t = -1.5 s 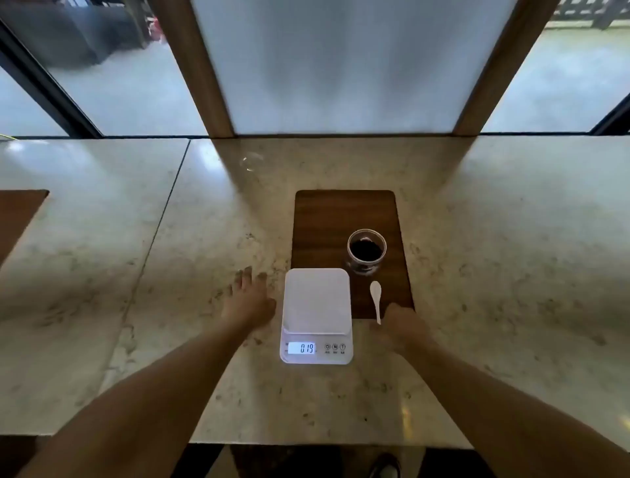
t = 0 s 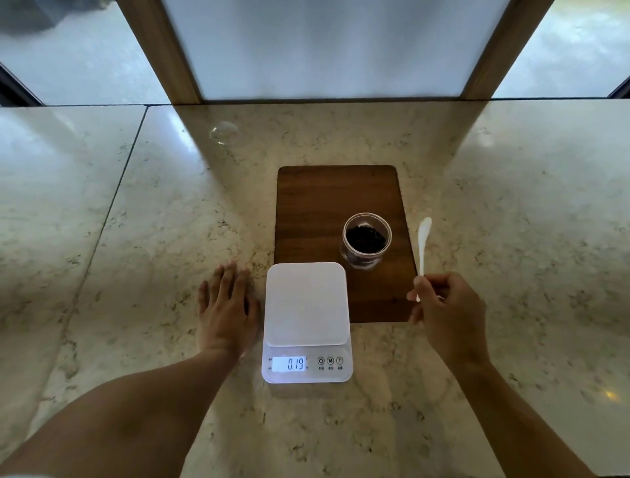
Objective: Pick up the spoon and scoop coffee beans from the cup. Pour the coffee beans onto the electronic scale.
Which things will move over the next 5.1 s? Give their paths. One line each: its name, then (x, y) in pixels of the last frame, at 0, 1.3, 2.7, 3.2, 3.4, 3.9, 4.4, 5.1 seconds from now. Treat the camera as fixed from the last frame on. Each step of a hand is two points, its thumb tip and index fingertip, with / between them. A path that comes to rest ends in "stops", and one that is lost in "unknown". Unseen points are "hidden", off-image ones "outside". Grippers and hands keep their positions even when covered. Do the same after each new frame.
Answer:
white plastic spoon: (422, 252) (375, 243) (378, 243) (382, 243) (378, 240) (341, 280) (330, 300) (337, 278)
spoonful of coffee beans: hidden hidden (359, 234) (363, 233) (357, 229) (319, 268) (311, 294) (305, 305)
right hand: (420, 274)/(418, 283) (389, 241)/(398, 254) (401, 244)/(399, 262) (407, 245)/(402, 261) (405, 242)/(400, 259) (369, 279)/(365, 298) (356, 300)/(357, 315) (366, 284)/(371, 296)

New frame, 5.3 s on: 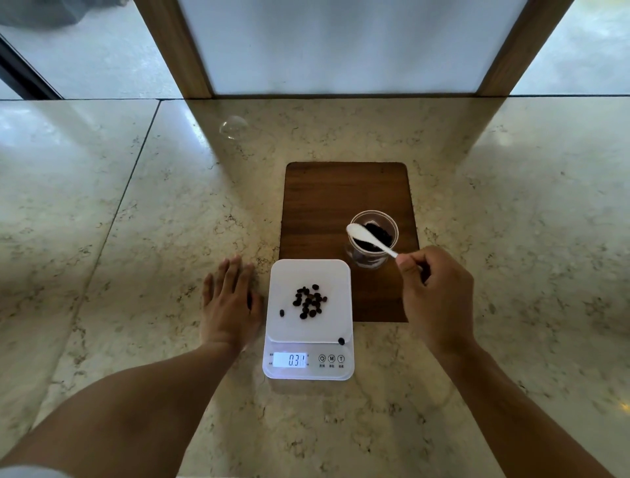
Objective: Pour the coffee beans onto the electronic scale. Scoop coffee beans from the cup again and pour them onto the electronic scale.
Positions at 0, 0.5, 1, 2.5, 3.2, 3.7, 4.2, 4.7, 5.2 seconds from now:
white plastic spoon: (374, 241) (386, 233) (380, 240) (383, 239) (381, 240) (380, 241) (382, 239) stops
right hand: (402, 255)/(405, 266) (402, 237)/(408, 247) (396, 235)/(399, 251) (408, 242)/(402, 257) (399, 235)/(402, 246) (401, 240)/(400, 261) (406, 240)/(401, 256) (410, 241)/(406, 257) (411, 243)/(407, 259)

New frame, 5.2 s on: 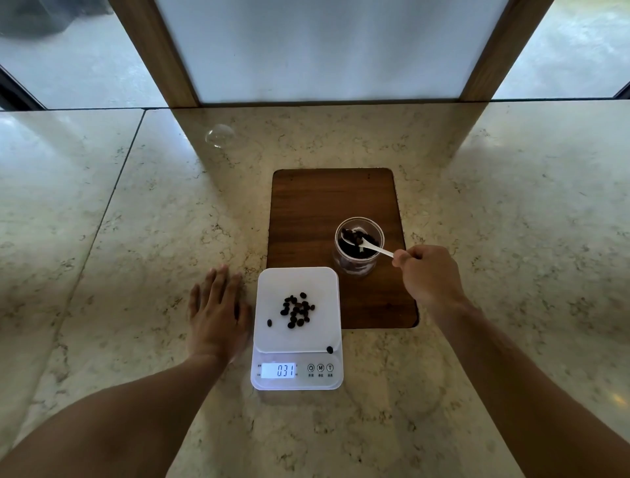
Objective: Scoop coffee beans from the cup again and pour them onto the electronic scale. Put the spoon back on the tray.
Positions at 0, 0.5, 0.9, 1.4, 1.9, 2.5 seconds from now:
white plastic spoon: (371, 246) (345, 263) (327, 296) (323, 299) (319, 298) (374, 302)
spoonful of coffee beans: (351, 237) (325, 254) (308, 290) (302, 294) (296, 305) (296, 305)
right hand: (397, 249)/(393, 265) (374, 262)/(370, 280) (354, 294)/(353, 311) (348, 298)/(351, 310) (349, 299)/(352, 307) (401, 321)/(396, 321)

